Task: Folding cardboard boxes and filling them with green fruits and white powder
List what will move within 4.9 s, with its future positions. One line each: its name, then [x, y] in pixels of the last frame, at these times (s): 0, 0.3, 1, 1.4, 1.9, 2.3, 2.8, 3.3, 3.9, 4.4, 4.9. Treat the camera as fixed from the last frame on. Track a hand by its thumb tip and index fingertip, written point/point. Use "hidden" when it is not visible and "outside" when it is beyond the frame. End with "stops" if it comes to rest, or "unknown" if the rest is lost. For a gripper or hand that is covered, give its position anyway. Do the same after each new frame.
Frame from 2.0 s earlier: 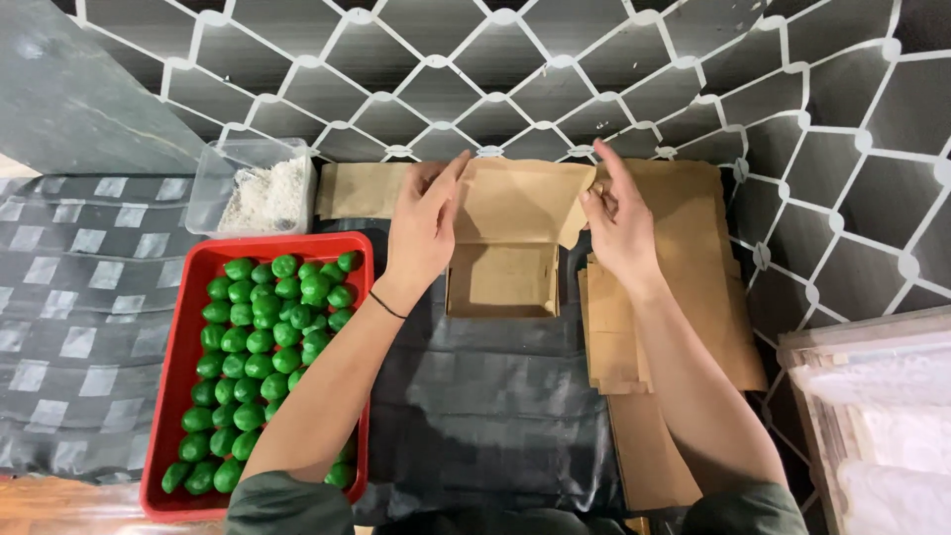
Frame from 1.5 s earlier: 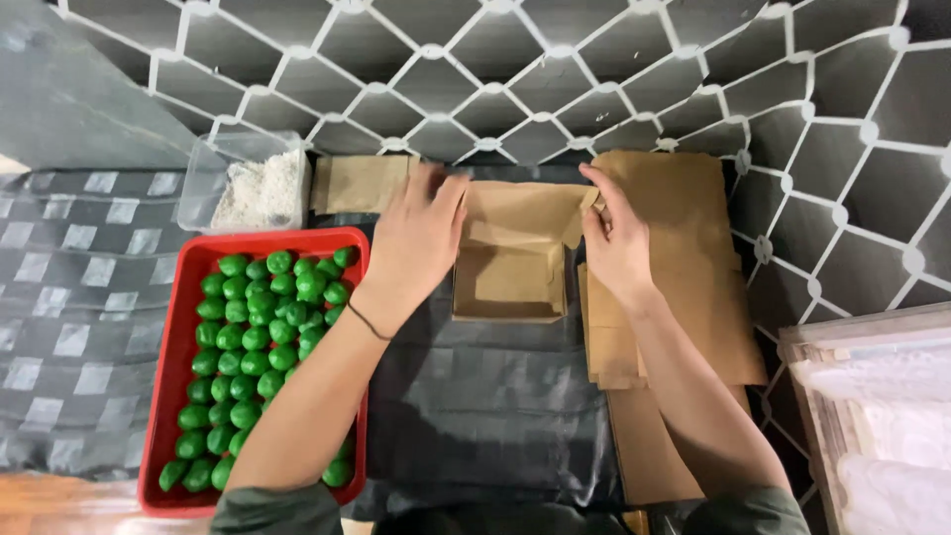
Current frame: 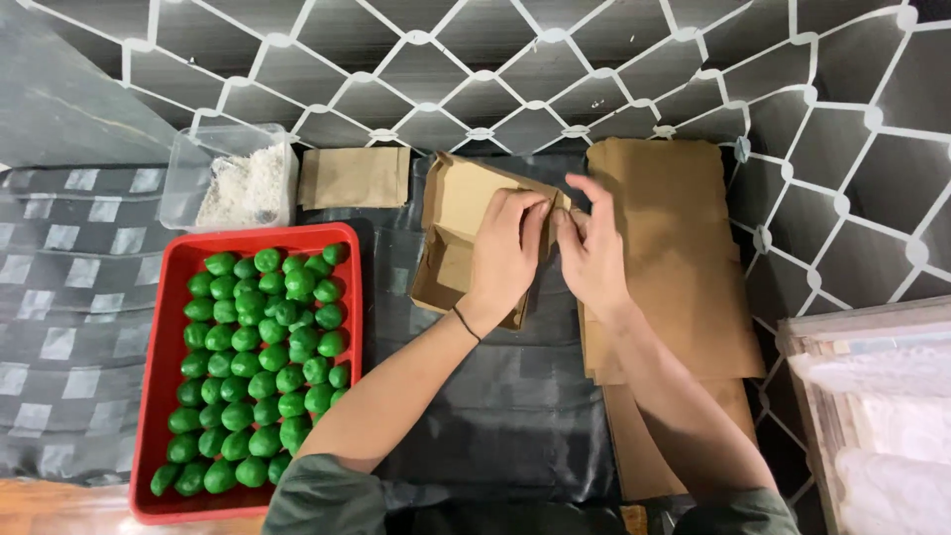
brown cardboard box with lid: [483, 238] [476, 237] [477, 232] [477, 232] [477, 237] [478, 232] [494, 228] [495, 226] [495, 233] [503, 246] [510, 250]
left hand: [543, 205]/[545, 202] [540, 207]/[542, 202] [538, 202]/[542, 198] [542, 208]/[546, 198] [545, 229]/[554, 202] [543, 228]/[550, 195] [450, 195]/[432, 167] [457, 181]/[428, 149] [443, 193]/[439, 175] [442, 190]/[437, 194] [446, 200]/[447, 207]
right hand: [563, 219]/[571, 183] [556, 215]/[563, 206] [562, 204]/[566, 199] [562, 204]/[566, 197] [570, 207]/[568, 202] [555, 210]/[559, 194] [569, 182]/[557, 156] [525, 168]/[517, 132] [473, 174]/[478, 157] [464, 195]/[466, 197] [464, 201]/[469, 194]

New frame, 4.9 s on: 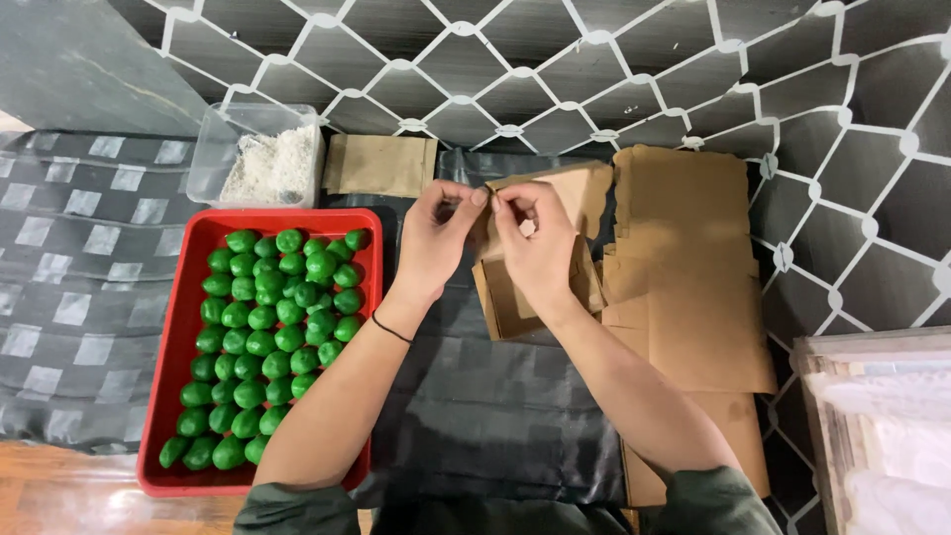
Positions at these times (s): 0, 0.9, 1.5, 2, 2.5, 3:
brown cardboard box with lid: [541, 247] [541, 235] [544, 240] [546, 233] [534, 226] [532, 236]
left hand: [480, 192]/[479, 200] [484, 196]/[481, 196] [498, 200]/[486, 199] [499, 193]/[487, 198] [477, 164]/[463, 167] [497, 210]/[503, 193]
right hand: [500, 194]/[505, 188] [508, 202]/[509, 195] [513, 199]/[511, 204] [514, 189]/[510, 192] [549, 221]/[540, 198] [539, 220]/[541, 217]

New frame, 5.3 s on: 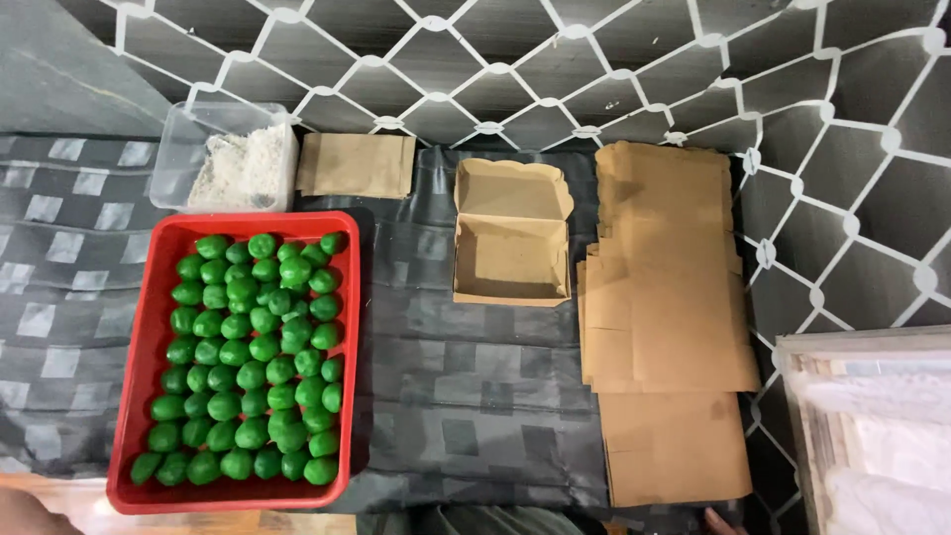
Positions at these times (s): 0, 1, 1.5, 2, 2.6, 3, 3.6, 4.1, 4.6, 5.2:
brown cardboard box with lid: [511, 229] [511, 229] [511, 229] [511, 229] [511, 229] [511, 229] [461, 230] stops

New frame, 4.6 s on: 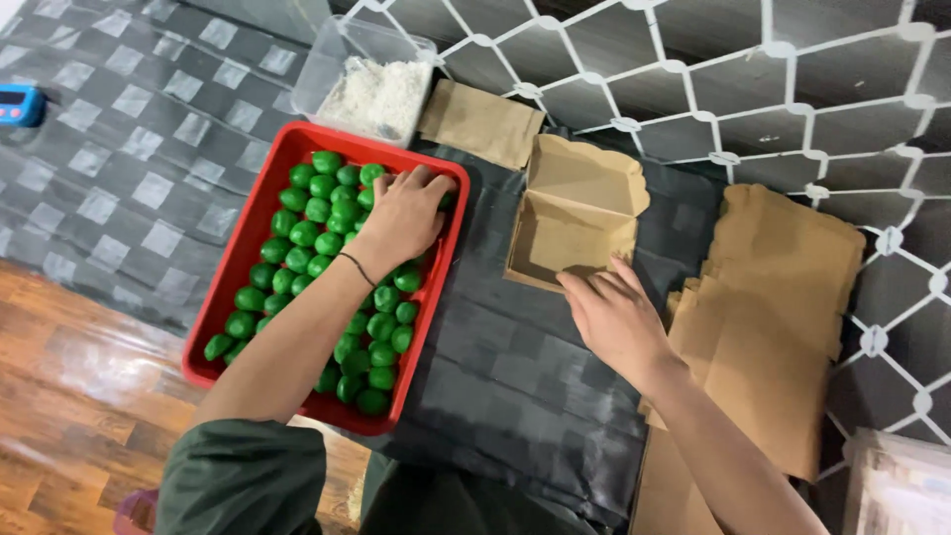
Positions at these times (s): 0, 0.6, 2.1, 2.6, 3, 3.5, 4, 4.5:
small dark green lime: [446, 198] [446, 183] [529, 227] stops
bright green lime: [399, 209] [399, 209] [399, 209] [399, 209] [399, 209] [399, 209] [389, 209] [516, 195]
left hand: [442, 219]/[448, 191] [447, 201]/[448, 177] [510, 265]/[520, 254] [506, 259]/[507, 244] [504, 259]/[507, 241] [504, 263]/[502, 252] [493, 271]/[479, 282] [503, 263]/[493, 253]
right hand: [569, 292]/[561, 279] [573, 286]/[576, 256] [540, 238]/[538, 220] [533, 234]/[541, 223] [532, 235]/[543, 225] [497, 201]/[494, 191] [406, 229]/[385, 199] [510, 212]/[508, 186]

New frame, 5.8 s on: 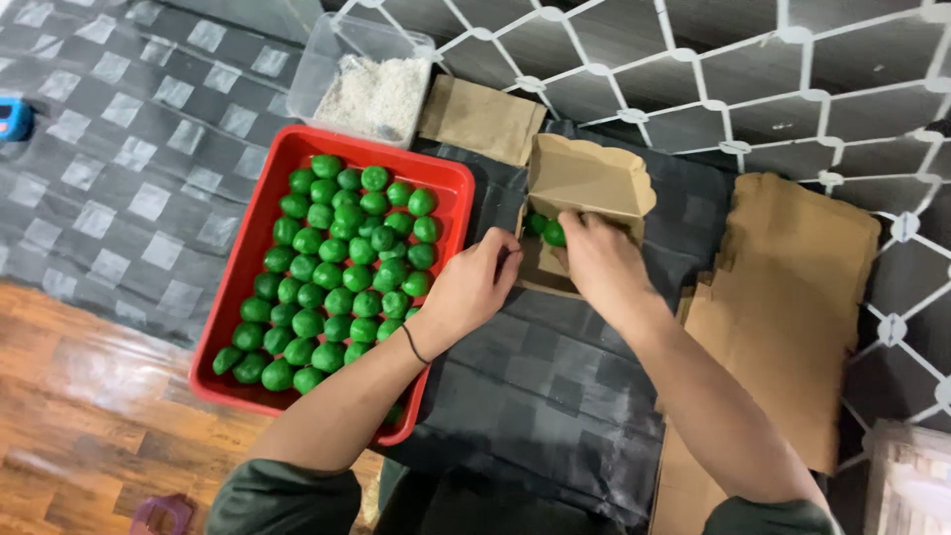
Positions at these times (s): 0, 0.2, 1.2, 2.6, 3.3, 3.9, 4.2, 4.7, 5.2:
green lime: [422, 202] [422, 202] [449, 172] [593, 236] [602, 238] hidden hidden hidden hidden
right hand: [562, 250]/[569, 227] [521, 211]/[519, 189] [458, 194]/[438, 160] [595, 254]/[610, 233] [632, 229]/[626, 208] [565, 235]/[564, 241] [560, 241]/[570, 223] [563, 239]/[570, 221] [570, 249]/[579, 224]

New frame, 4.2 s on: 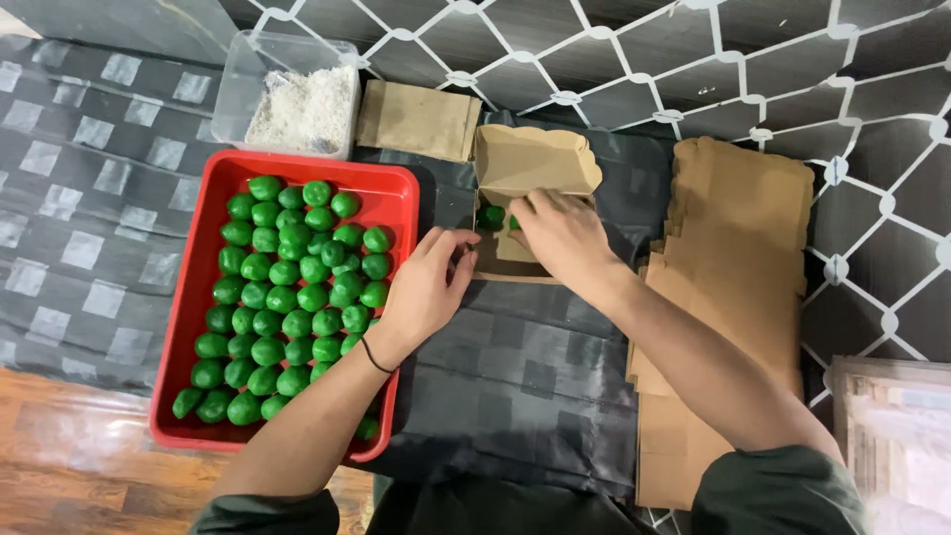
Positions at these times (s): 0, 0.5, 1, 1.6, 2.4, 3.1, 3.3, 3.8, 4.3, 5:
left hand: [469, 254]/[474, 240] [471, 256]/[475, 240] [474, 258]/[476, 235] [476, 257]/[478, 235] [474, 257]/[478, 236] [472, 260]/[477, 237] [473, 260]/[476, 237] [475, 260]/[479, 237] [473, 261]/[472, 222] [476, 258]/[473, 221]
right hand: [513, 229]/[520, 211] [515, 228]/[519, 209] [524, 237]/[530, 210] [534, 237]/[519, 213] [553, 226]/[541, 207] [494, 229]/[492, 219] [498, 224]/[492, 226] [501, 232]/[493, 215] [532, 240]/[519, 211] [531, 239]/[526, 212]

